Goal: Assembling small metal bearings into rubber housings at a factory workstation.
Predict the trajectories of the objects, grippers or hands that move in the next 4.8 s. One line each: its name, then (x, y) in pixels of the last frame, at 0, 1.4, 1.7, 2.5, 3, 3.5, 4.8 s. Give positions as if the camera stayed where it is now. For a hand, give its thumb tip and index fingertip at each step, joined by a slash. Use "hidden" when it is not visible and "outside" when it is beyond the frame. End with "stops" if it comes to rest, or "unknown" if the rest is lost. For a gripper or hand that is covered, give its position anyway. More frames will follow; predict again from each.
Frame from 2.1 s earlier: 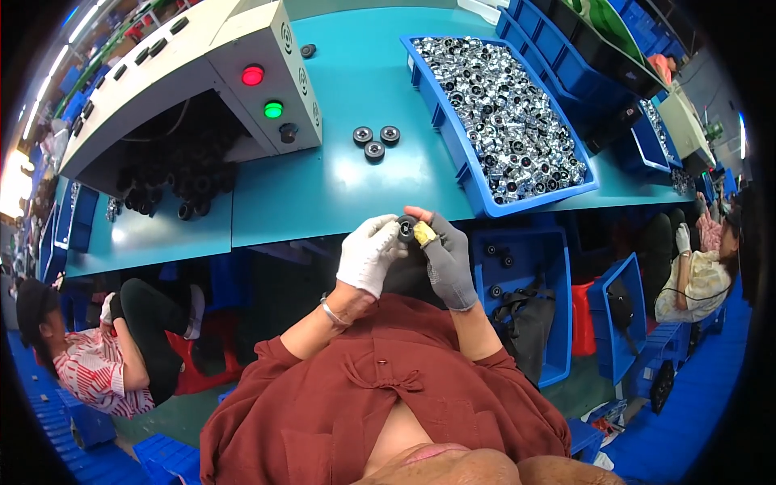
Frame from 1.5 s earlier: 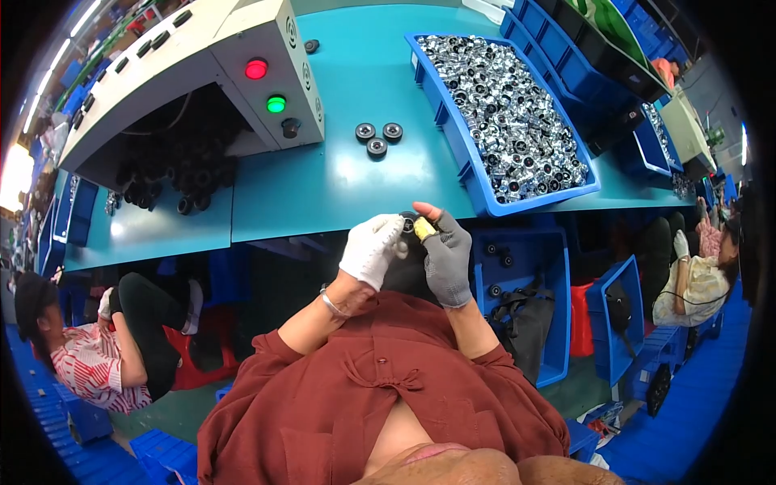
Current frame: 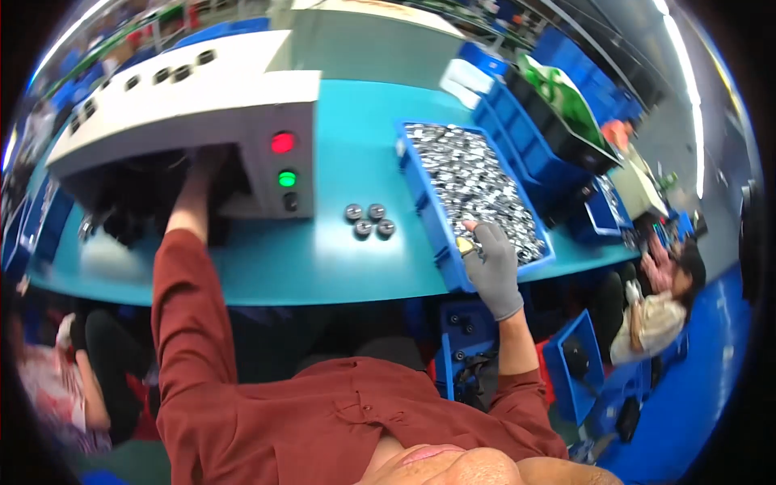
small chrome metal bearing: hidden hidden hidden hidden (494, 227) (406, 278) (392, 289)
right hand: (472, 247)/(471, 228) (501, 210)/(498, 202) (503, 204)/(500, 198) (505, 222)/(503, 211) (500, 233)/(497, 220) (417, 282)/(418, 262) (394, 295)/(397, 276)

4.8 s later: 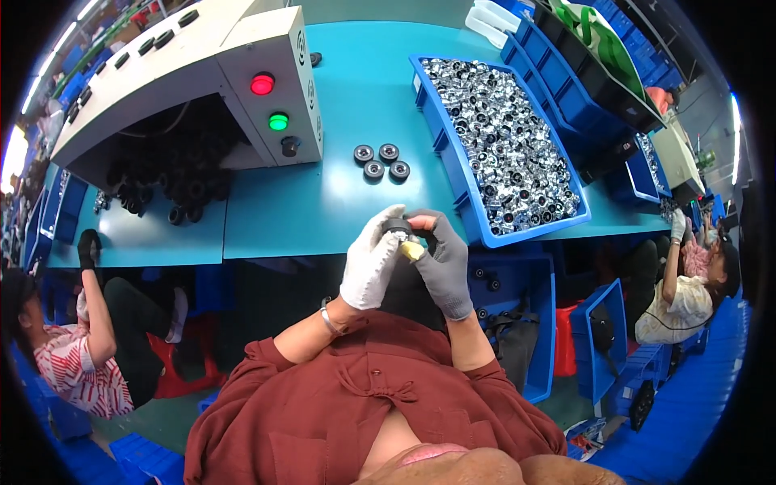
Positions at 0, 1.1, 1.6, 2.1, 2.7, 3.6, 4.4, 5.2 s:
black rubber ring housing: (396, 227) (393, 225) (390, 231) (385, 240) (380, 247) (379, 302) (383, 293) (397, 309)
small chrome metal bearing: (401, 236) (399, 234) (391, 235) (384, 243) (379, 249) (379, 305) (383, 295) (398, 311)
left hand: (396, 234)/(400, 213) (397, 233)/(397, 218) (398, 241)/(396, 226) (393, 253)/(389, 233) (384, 254)/(384, 238) (386, 307)/(381, 292) (384, 299)/(381, 286) (400, 316)/(396, 302)
right hand: (403, 243)/(408, 222) (409, 244)/(406, 221) (410, 248)/(403, 228) (410, 247)/(401, 222) (400, 254)/(400, 225) (398, 309)/(395, 281) (399, 296)/(397, 268) (413, 312)/(413, 280)

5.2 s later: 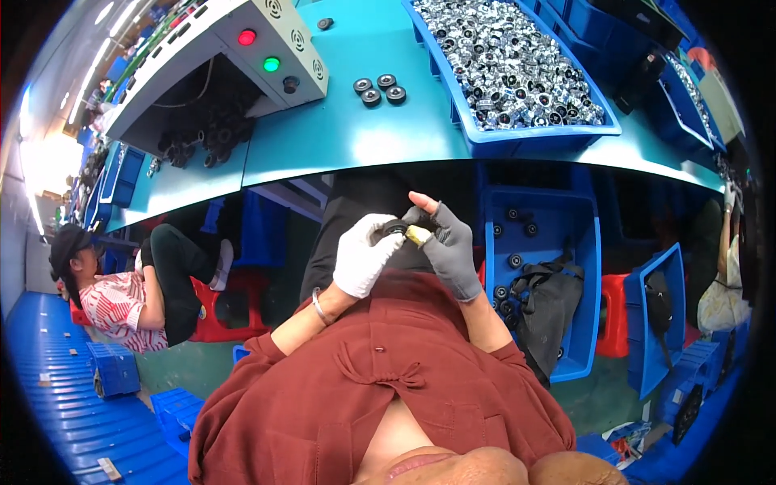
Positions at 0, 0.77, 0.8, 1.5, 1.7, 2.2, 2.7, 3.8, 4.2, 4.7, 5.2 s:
black rubber ring housing: (395, 229) (405, 211) (405, 211) (414, 201) (411, 194) (392, 198) (370, 174) (384, 156) (386, 147) (412, 118) (404, 118)
small chrome metal bearing: (396, 232) (405, 214) (405, 214) (413, 199) (409, 196) (388, 183) (366, 171) (381, 153) (382, 144) (408, 115) (404, 111)
left hand: (400, 239)/(397, 224) (402, 223)/(407, 214) (400, 222)/(406, 215) (409, 207)/(417, 209) (400, 197)/(411, 197) (380, 190)/(400, 198) (356, 168)/(381, 168) (370, 151)/(400, 157) (370, 141)/(398, 143) (337, 161)/(350, 149) (246, 119)/(244, 109)
right hand: (412, 232)/(410, 196) (421, 217)/(417, 187) (421, 216)/(417, 187) (413, 216)/(417, 175) (417, 207)/(425, 174) (382, 212)/(389, 167) (376, 188)/(371, 160) (388, 168)/(388, 137) (395, 160)/(385, 131) (431, 115)/(408, 112) (405, 130)/(407, 116)

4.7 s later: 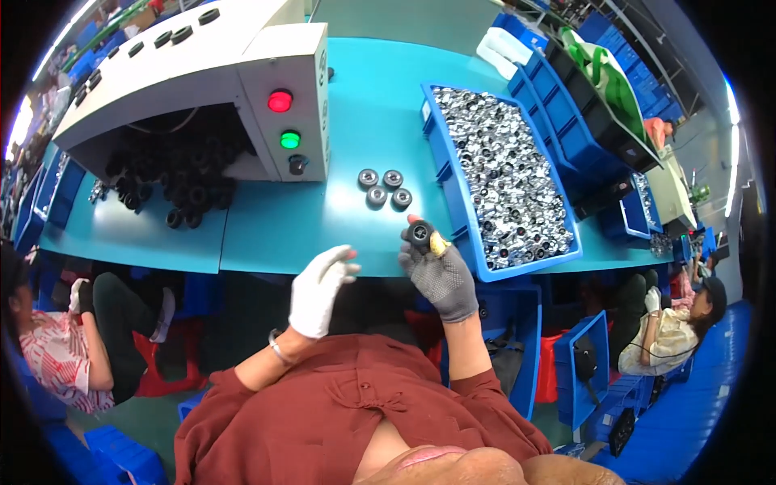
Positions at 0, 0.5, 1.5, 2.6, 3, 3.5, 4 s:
black rubber ring housing: (420, 233) (411, 230) (401, 209) stops
small chrome metal bearing: (420, 233) (413, 224) (401, 207) stops
black rubber ring housing: hidden hidden hidden (273, 228) (372, 254) (378, 256) (370, 258)
small chrome metal bearing: hidden hidden hidden (524, 170) (489, 227) (418, 261) (407, 265)
left hand: (339, 265)/(347, 249) (231, 187)/(228, 172) (273, 88)/(268, 75) (279, 240)/(272, 212) (377, 269)/(376, 234) (382, 272)/(372, 227) (386, 274)/(374, 238)
right hand: (438, 235)/(412, 220) (409, 242)/(409, 223) (535, 200)/(539, 190) (536, 179)/(526, 165) (497, 239)/(498, 226) (420, 275)/(422, 256) (416, 272)/(405, 253)

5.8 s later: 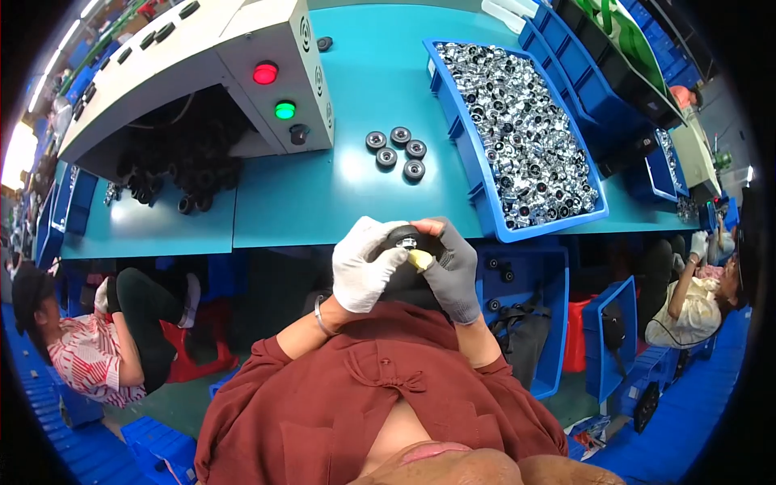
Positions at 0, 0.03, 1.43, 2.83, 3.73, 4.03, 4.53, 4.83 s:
black rubber ring housing: (404, 236) (404, 236) (408, 234) (390, 244) (397, 242) (391, 244) (397, 239) (402, 247)
left hand: (403, 251)/(406, 227) (402, 252)/(407, 228) (409, 246)/(409, 232) (392, 251)/(393, 240) (397, 250)/(393, 238) (394, 253)/(392, 241) (390, 244)/(394, 236) (389, 250)/(393, 250)
right hand: (412, 251)/(414, 227) (411, 251)/(413, 228) (430, 237)/(422, 222) (405, 261)/(404, 243) (412, 253)/(405, 228) (408, 254)/(393, 234) (419, 243)/(406, 229) (410, 261)/(407, 227)

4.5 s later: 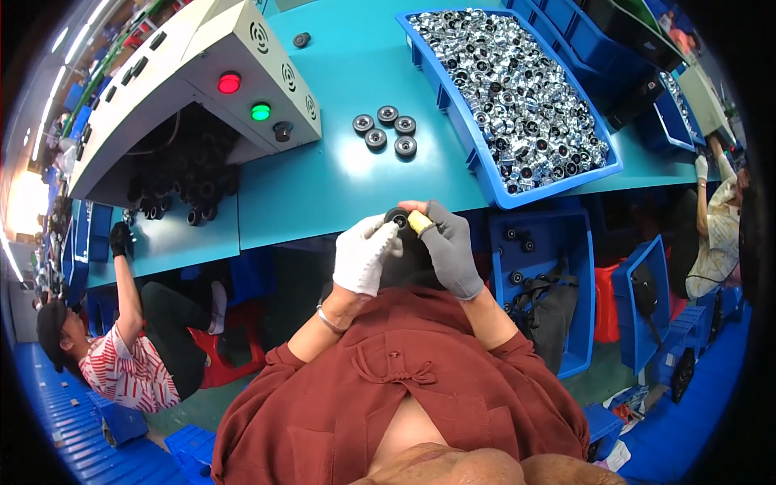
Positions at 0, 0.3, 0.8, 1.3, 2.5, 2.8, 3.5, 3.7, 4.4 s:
black rubber ring housing: (398, 219) (403, 226) (408, 229) (409, 233) (411, 234) (408, 235) (404, 235) (402, 232) (430, 207)
small chrome metal bearing: (399, 221) (400, 225) (408, 229) (409, 233) (410, 235) (410, 235) (405, 235) (402, 232) (431, 206)
left hand: (392, 226)/(396, 217) (391, 231)/(397, 231) (392, 234)/(399, 234) (396, 231)/(413, 227) (396, 224)/(417, 224) (385, 217)/(417, 221) (382, 220)/(409, 219) (378, 221)/(407, 222) (392, 219)/(395, 204)
right hand: (419, 220)/(405, 208) (410, 240)/(404, 206) (405, 243)/(406, 211) (410, 246)/(401, 217) (424, 244)/(412, 222) (420, 246)/(411, 224) (418, 246)/(407, 223) (415, 244)/(404, 216) (458, 206)/(413, 200)

